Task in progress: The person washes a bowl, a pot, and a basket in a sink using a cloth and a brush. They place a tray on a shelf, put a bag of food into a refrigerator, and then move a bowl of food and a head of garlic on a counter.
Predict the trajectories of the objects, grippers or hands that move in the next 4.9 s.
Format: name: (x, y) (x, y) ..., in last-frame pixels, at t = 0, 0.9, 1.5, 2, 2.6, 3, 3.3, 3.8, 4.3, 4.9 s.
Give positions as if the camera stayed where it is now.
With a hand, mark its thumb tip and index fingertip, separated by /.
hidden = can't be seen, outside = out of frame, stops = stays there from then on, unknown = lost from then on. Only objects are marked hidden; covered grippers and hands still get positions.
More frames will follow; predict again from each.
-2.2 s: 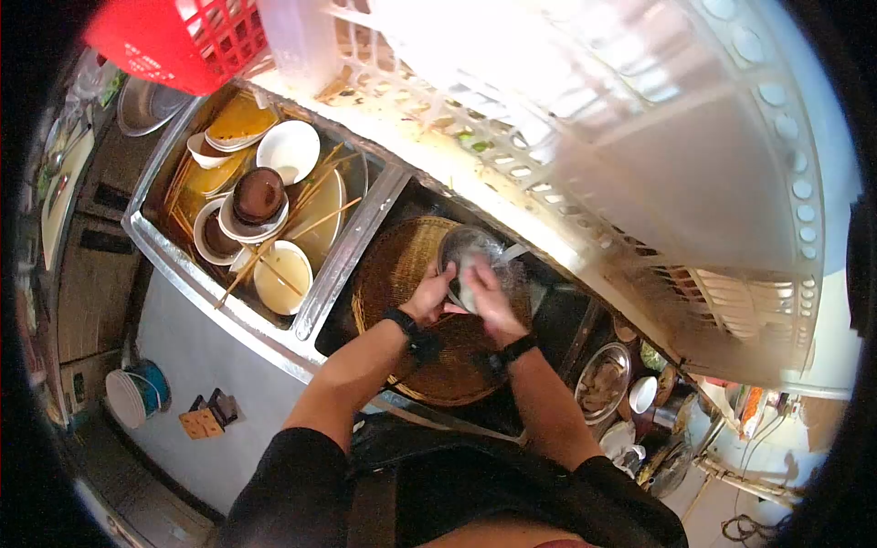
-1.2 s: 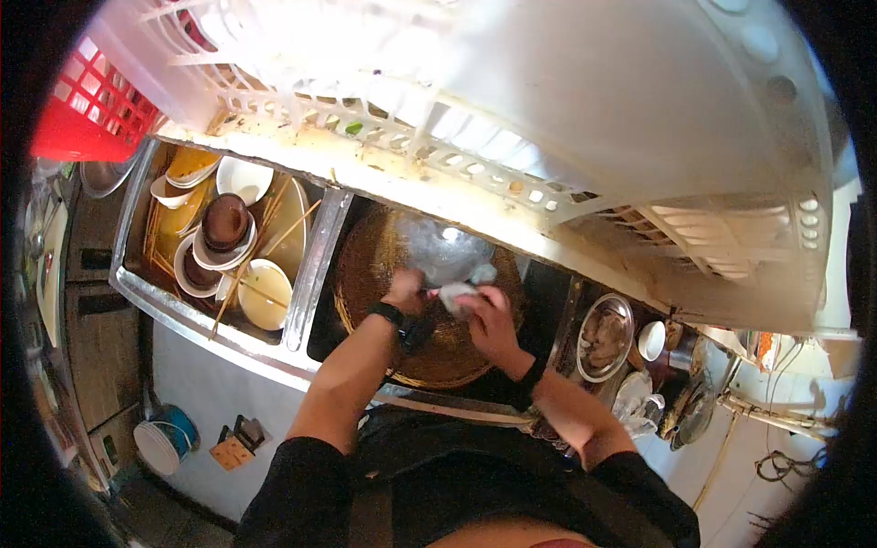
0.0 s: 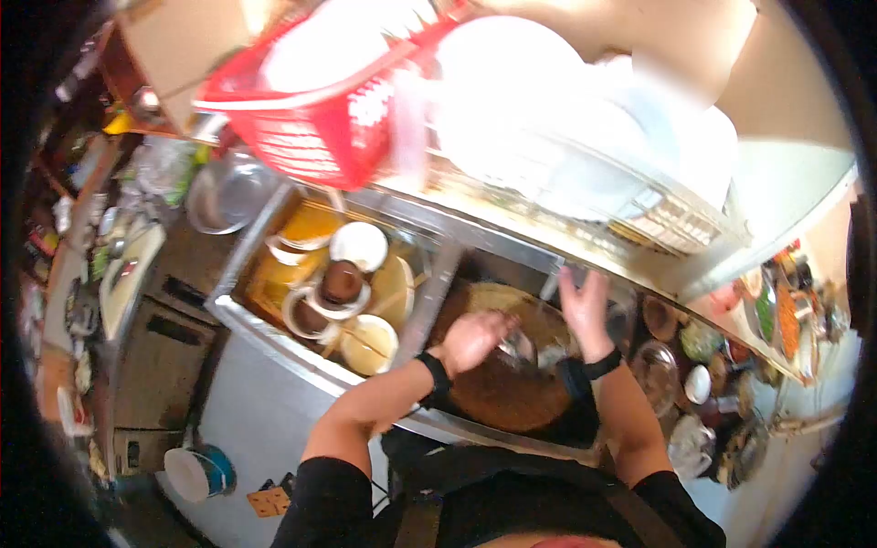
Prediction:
small steel bowl: (515, 348) (306, 38) stops
grey-white dishcloth: (552, 358) (552, 358) (552, 358) (552, 358) (527, 368) (583, 325) stops
round woven bamboo basket: (504, 356) (504, 356) (510, 355) (528, 345) (515, 349) (526, 359) (520, 361) (507, 320) (572, 315) (552, 342)
bunch of wooden chopsticks: (513, 356) (513, 356) (506, 341) (480, 285) hidden hidden hidden hidden hidden hidden
left hand: (497, 330)/(514, 314) (286, 192)/(256, 157) (452, 373)/(439, 358) (443, 314)/(439, 308) (462, 368)/(437, 350) (461, 369)/(460, 369) (445, 370)/(445, 365) (432, 334)/(431, 328) (468, 312)/(478, 307) (419, 322)/(420, 311)
right hand: (564, 268)/(580, 257) (557, 317)/(561, 303) (511, 342)/(510, 341) (486, 312)/(486, 282) (533, 365)/(528, 355) (605, 385)/(609, 374) (593, 419)/(593, 413) (540, 263)/(545, 263) (537, 290)/(548, 275) (640, 442)/(659, 435)

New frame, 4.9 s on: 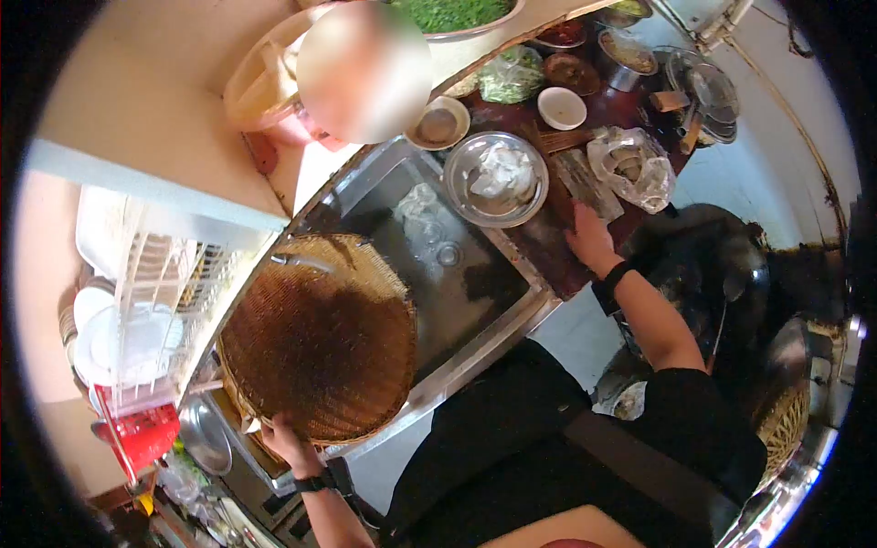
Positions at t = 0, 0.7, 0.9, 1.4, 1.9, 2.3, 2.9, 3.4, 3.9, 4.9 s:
round woven bamboo basket: (318, 340) (366, 341) (370, 336) (359, 345) (350, 351) (383, 353) (381, 348) (386, 335) (363, 335) (333, 339)
bamboo scrubbing brush: (570, 216) (375, 338) (371, 348) (389, 299) (409, 299) (375, 345) (409, 291) (380, 315) (372, 322) (373, 343)
left hand: (279, 412)/(274, 404) (316, 383)/(300, 363) (321, 376)/(305, 353) (316, 391)/(301, 366) (308, 397)/(291, 373) (336, 404)/(328, 380) (325, 390)/(319, 368) (326, 390)/(320, 368) (316, 396)/(300, 370) (308, 416)/(282, 397)
right hand: (568, 230)/(579, 202) (375, 360)/(374, 330) (353, 348)/(360, 332) (379, 301)/(381, 303) (382, 288)/(385, 294) (344, 331)/(340, 326) (382, 299)/(386, 298) (358, 307)/(353, 305) (347, 301)/(350, 297) (361, 333)/(368, 340)

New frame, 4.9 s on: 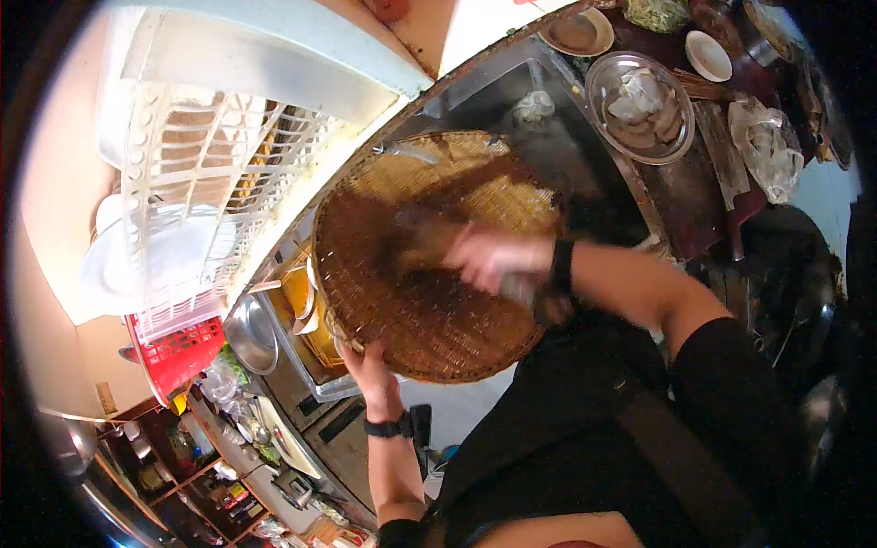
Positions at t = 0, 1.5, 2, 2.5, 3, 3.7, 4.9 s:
round woven bamboo basket: (438, 256) (436, 224) (484, 188) (458, 177) (450, 196) (436, 209) (406, 213)
bamboo scrubbing brush: (477, 263) (511, 203) (493, 212) (447, 255) (454, 230) (466, 226) (531, 203)
left hand: (381, 337)/(353, 312) (381, 280)/(373, 273) (421, 241)/(432, 234) (397, 236)/(413, 227) (381, 252)/(398, 238) (364, 256)/(380, 248) (341, 266)/(354, 262)
right hand: (466, 250)/(473, 259) (485, 190)/(483, 159) (465, 214)/(452, 188) (425, 252)/(420, 238) (421, 230)/(422, 219) (439, 223)/(450, 229) (496, 208)/(494, 209)

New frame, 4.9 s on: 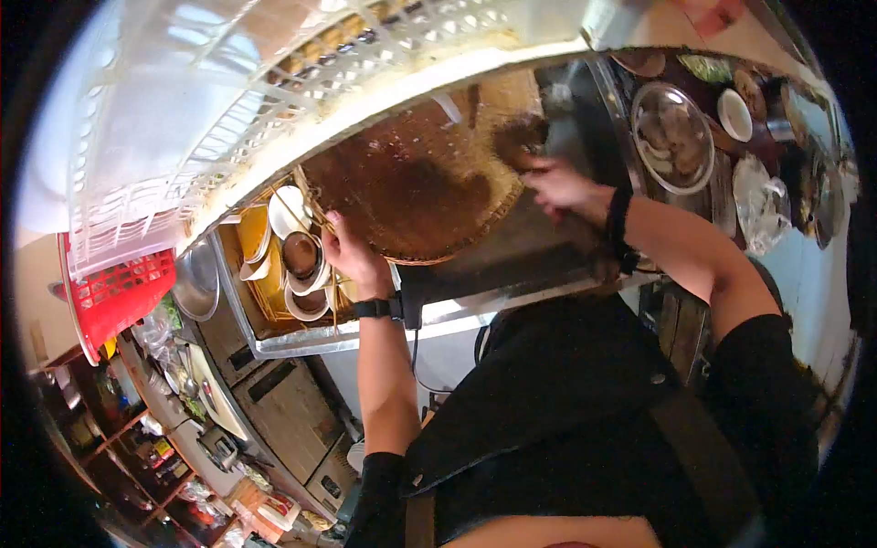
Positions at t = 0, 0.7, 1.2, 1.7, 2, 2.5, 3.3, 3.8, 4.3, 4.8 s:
round woven bamboo basket: (422, 164) (367, 196) (376, 204) (361, 210) (376, 215) (407, 221) (397, 258) (402, 268) (408, 250) (387, 292)
bamboo scrubbing brush: (551, 189) (532, 188) (482, 272) (490, 269) (532, 191) (589, 144) (531, 122) (501, 124) (474, 189) (408, 267)
left hand: (333, 208)/(347, 206) (299, 287)/(305, 278) (308, 299)/(315, 292) (309, 305)/(316, 296) (316, 301)/(325, 291) (348, 293)/(342, 287) (350, 336)/(337, 321) (346, 342)/(331, 337) (372, 324)/(348, 321) (360, 325)/(331, 321)
right hand: (514, 185)/(510, 184) (493, 210)/(476, 205) (467, 261)/(452, 250) (485, 251)/(473, 252) (501, 169)/(495, 145) (573, 144)/(583, 85) (515, 131)/(497, 118) (514, 134)/(478, 123) (482, 194)/(433, 219) (409, 271)/(385, 276)

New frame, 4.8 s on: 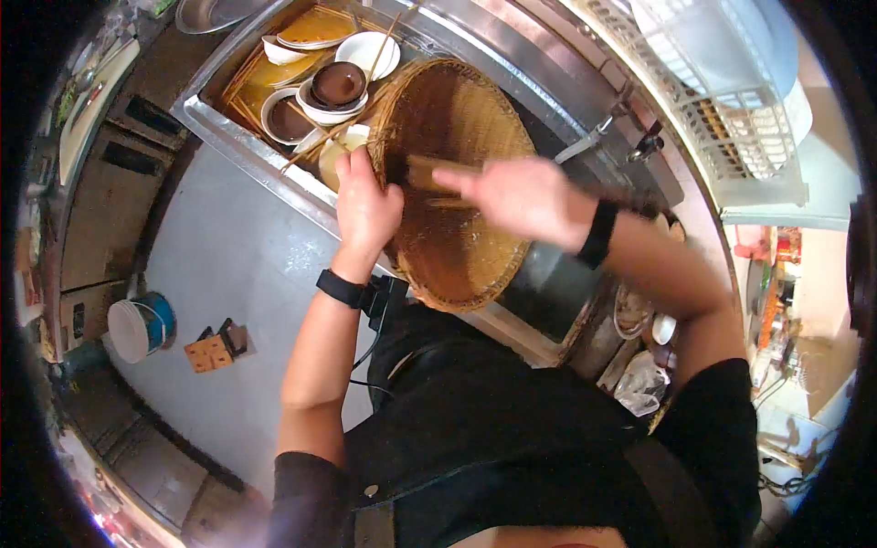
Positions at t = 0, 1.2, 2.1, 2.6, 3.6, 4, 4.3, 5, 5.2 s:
round woven bamboo basket: (449, 185) (452, 167) (454, 168) (462, 171) (463, 188) (474, 186) (471, 183) (443, 181) (454, 174)
bamboo scrubbing brush: (500, 189) (559, 210) (515, 226) (570, 193) (578, 202) (552, 173) (554, 155) (522, 228) (520, 210)
left hand: (381, 180)/(361, 147) (372, 177)/(362, 136) (378, 193)/(364, 155) (391, 201)/(375, 156) (385, 205)/(365, 158) (398, 179)/(389, 138) (400, 189)/(384, 145) (356, 179)/(343, 154) (375, 182)/(358, 148)
right hand: (502, 192)/(465, 174) (532, 219)/(507, 210) (508, 218)/(490, 212) (549, 188)/(539, 180) (573, 196)/(568, 175) (545, 175)/(522, 146) (545, 151)/(534, 146) (509, 227)/(484, 216) (523, 203)/(493, 185)

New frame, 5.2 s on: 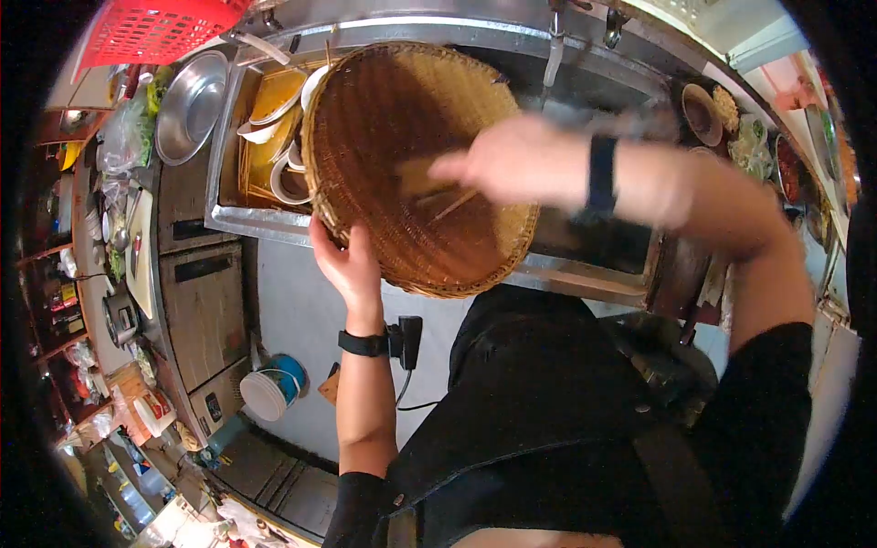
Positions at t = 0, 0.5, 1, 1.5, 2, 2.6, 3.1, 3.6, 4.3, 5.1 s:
round woven bamboo basket: (421, 170) (411, 175) (419, 173) (408, 164) (404, 170) (385, 175) (385, 160) (375, 170) (363, 177) (426, 188)
bamboo scrubbing brush: (500, 170) (521, 168) (504, 218) (542, 146) (499, 260) (556, 160) (504, 242) (493, 286) (553, 202) (560, 183)
left hand: (351, 219)/(325, 200) (345, 231)/(316, 210) (354, 239)/(332, 220) (362, 237)/(328, 216) (338, 236)/(317, 216) (333, 234)/(306, 211) (328, 238)/(308, 219) (335, 248)/(304, 233) (335, 246)/(302, 226) (349, 261)/(340, 245)
right hand: (498, 163)/(461, 160) (506, 170)/(488, 168) (493, 212)/(468, 210) (518, 153)/(507, 150) (495, 247)/(470, 240) (541, 159)/(523, 150) (495, 231)/(468, 226) (469, 277)/(455, 266) (531, 208)/(528, 202) (558, 188)/(535, 177)

